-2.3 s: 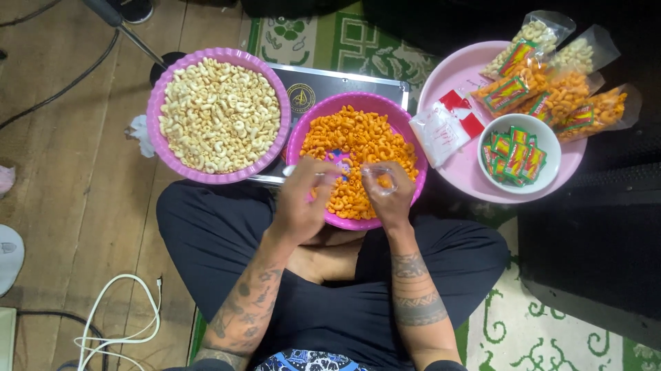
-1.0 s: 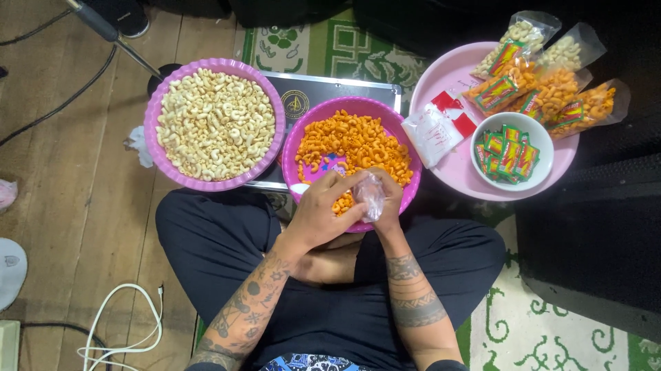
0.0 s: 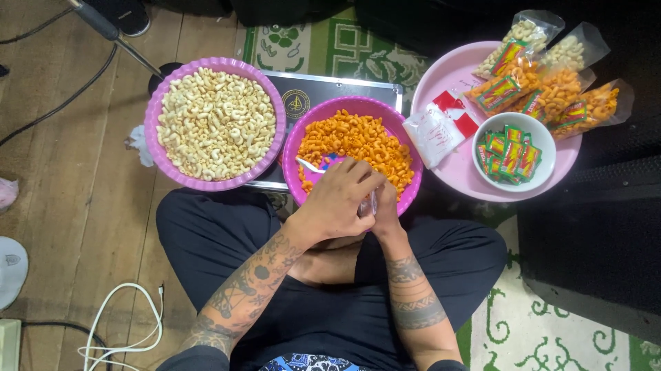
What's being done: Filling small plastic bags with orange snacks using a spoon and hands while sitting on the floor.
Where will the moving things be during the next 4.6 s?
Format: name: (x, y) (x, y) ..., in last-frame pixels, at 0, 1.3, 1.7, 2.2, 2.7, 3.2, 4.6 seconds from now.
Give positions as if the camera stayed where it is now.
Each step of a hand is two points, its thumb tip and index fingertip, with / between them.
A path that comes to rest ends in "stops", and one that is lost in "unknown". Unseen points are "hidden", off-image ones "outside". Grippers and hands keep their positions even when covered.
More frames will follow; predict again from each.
white plastic spoon: (310, 166) (307, 180) (319, 180) (301, 169) (349, 169) (358, 196) hidden
small clear plastic bag with orange snacks: (369, 204) (400, 182) (394, 185) (390, 181) (379, 184) (375, 191) (378, 197)
left hand: (368, 211)/(384, 179) (311, 170)/(303, 164) (318, 174)/(310, 171) (291, 161)/(286, 162) (353, 162)/(342, 163) (380, 187)/(379, 186) (373, 197)/(378, 193)
right hand: (345, 195)/(358, 181) (380, 164)/(392, 176) (372, 167)/(385, 178) (369, 168)/(380, 178) (356, 175)/(367, 175) (355, 181)/(364, 176) (359, 185)/(369, 186)

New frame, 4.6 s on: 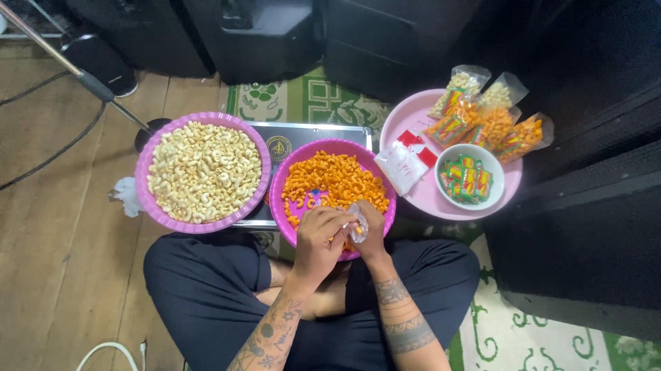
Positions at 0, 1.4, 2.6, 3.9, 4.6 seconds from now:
white plastic spoon: hidden hidden (282, 204) (347, 218) (351, 229)
small clear plastic bag with orange snacks: (357, 224) (342, 220) (360, 211) (359, 211) (349, 212)
left hand: (354, 222)/(358, 218) (336, 225)/(347, 229) (276, 205)/(270, 202) (350, 222)/(353, 217) (348, 220)/(358, 223)
right hand: (339, 215)/(348, 215) (324, 206)/(335, 211) (341, 196)/(350, 198) (337, 197)/(347, 200) (330, 207)/(334, 207)

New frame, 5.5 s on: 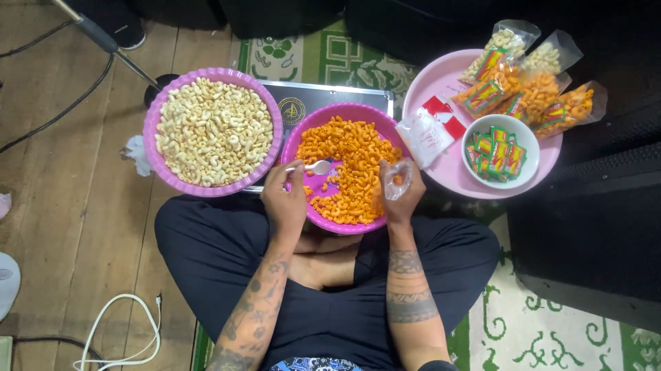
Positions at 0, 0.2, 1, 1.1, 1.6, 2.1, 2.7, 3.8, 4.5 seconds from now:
white plastic spoon: (308, 168) (322, 165) (323, 162) (322, 159) (319, 170) (308, 166) (313, 169) (365, 179) (358, 195)
small clear plastic bag with orange snacks: (395, 181) (392, 182) (388, 181) (388, 181) (393, 181) (391, 180) (389, 180) (378, 184) (375, 189)
left hand: (301, 167)/(303, 163) (316, 167)/(316, 162) (307, 162)/(303, 154) (312, 161)/(307, 154) (310, 168)/(311, 163) (302, 163)/(304, 159) (302, 165)/(304, 160) (352, 182)/(358, 178) (371, 189)/(371, 186)
right hand: (381, 159)/(387, 173) (376, 161)/(384, 174) (372, 162)/(381, 176) (372, 161)/(381, 176) (378, 160)/(384, 175) (374, 161)/(381, 176) (374, 160)/(381, 175) (364, 166)/(373, 175) (356, 175)/(365, 174)

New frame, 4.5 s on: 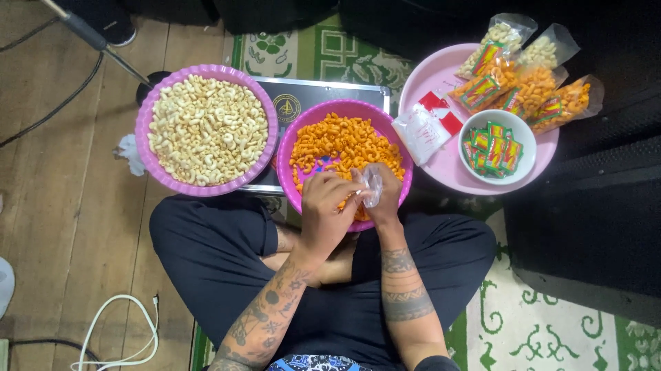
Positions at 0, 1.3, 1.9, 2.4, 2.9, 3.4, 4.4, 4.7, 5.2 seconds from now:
white plastic spoon: (353, 196) (304, 165) (308, 164) (305, 173) (300, 183) (293, 188) (355, 167) (349, 165) (339, 160)
small clear plastic bag with orange snacks: (370, 190) (377, 178) (379, 185) (387, 216) (390, 241) (378, 220) (360, 163) stops
left hand: (366, 189)/(366, 187) (286, 165)/(293, 163) (293, 171)/(297, 167) (289, 173)/(291, 167) (282, 183)/(285, 180) (264, 186)/(272, 181) (360, 191)/(363, 190) (361, 181)/(356, 180) (335, 155)/(345, 157)
right hand: (351, 176)/(360, 175) (361, 164)/(371, 169) (364, 168)/(372, 176) (367, 196)/(377, 204) (366, 224)/(379, 228) (352, 208)/(367, 204) (350, 172)/(352, 159) (348, 167)/(352, 157) (346, 161)/(352, 156)

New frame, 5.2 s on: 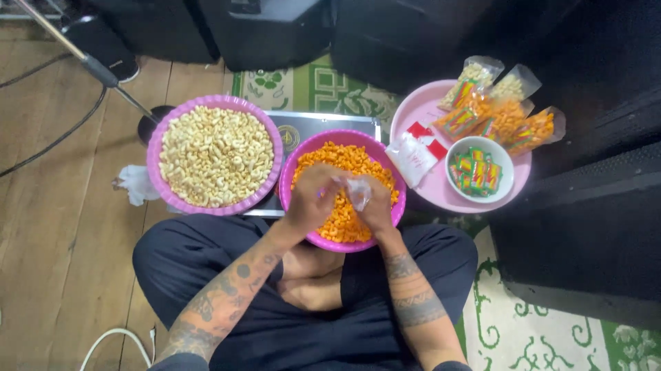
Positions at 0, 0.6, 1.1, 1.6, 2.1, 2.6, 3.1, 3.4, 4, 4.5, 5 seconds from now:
white plastic spoon: (345, 183) (314, 180) (308, 172) (303, 160) (354, 183) hidden hidden hidden (357, 209) (340, 185) (323, 159)
small clear plastic bag with orange snacks: (357, 193) (375, 206) (377, 206) (365, 175) (361, 184) (362, 212) (358, 210) (359, 209) (359, 203) (373, 196) (379, 198)
left hand: (342, 179)/(351, 180) (304, 176)/(305, 175) (289, 166)/(291, 162) (277, 153)/(279, 152) (348, 191)/(357, 184) (368, 203)/(368, 204) (365, 213)/(364, 210) (359, 208)/(361, 209) (360, 206)/(362, 206) (375, 194)/(370, 192) (313, 149)/(313, 149)
right hand: (345, 186)/(350, 182) (362, 190)/(370, 197) (364, 191)/(371, 198) (343, 172)/(353, 172) (342, 186)/(350, 177) (341, 203)/(347, 201) (338, 203)/(345, 200) (343, 200)/(347, 198) (345, 195)/(350, 195) (342, 191)/(351, 189) (361, 186)/(370, 189)

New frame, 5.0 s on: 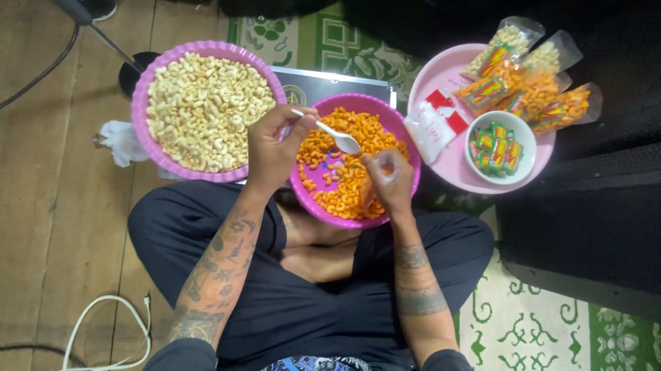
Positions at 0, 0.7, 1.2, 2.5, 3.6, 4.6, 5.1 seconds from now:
white plastic spoon: (327, 130) (333, 152) (328, 130) hidden (323, 147) (320, 149) (368, 173)
small clear plastic bag with orange snacks: (381, 173) (400, 170) (385, 169) (367, 181) (395, 179) (388, 182) (373, 183)
left hand: (317, 116)/(317, 116) (318, 136)/(321, 137) (305, 116)/(305, 117) (375, 185)/(370, 184) (319, 143)/(316, 141) (299, 140)/(300, 138) (366, 173)/(369, 169)
right hand: (363, 159)/(372, 163) (376, 151)/(384, 163) (365, 154)/(373, 157) (346, 170)/(352, 169) (376, 162)/(384, 170) (368, 165)/(377, 170) (353, 176)/(366, 168)

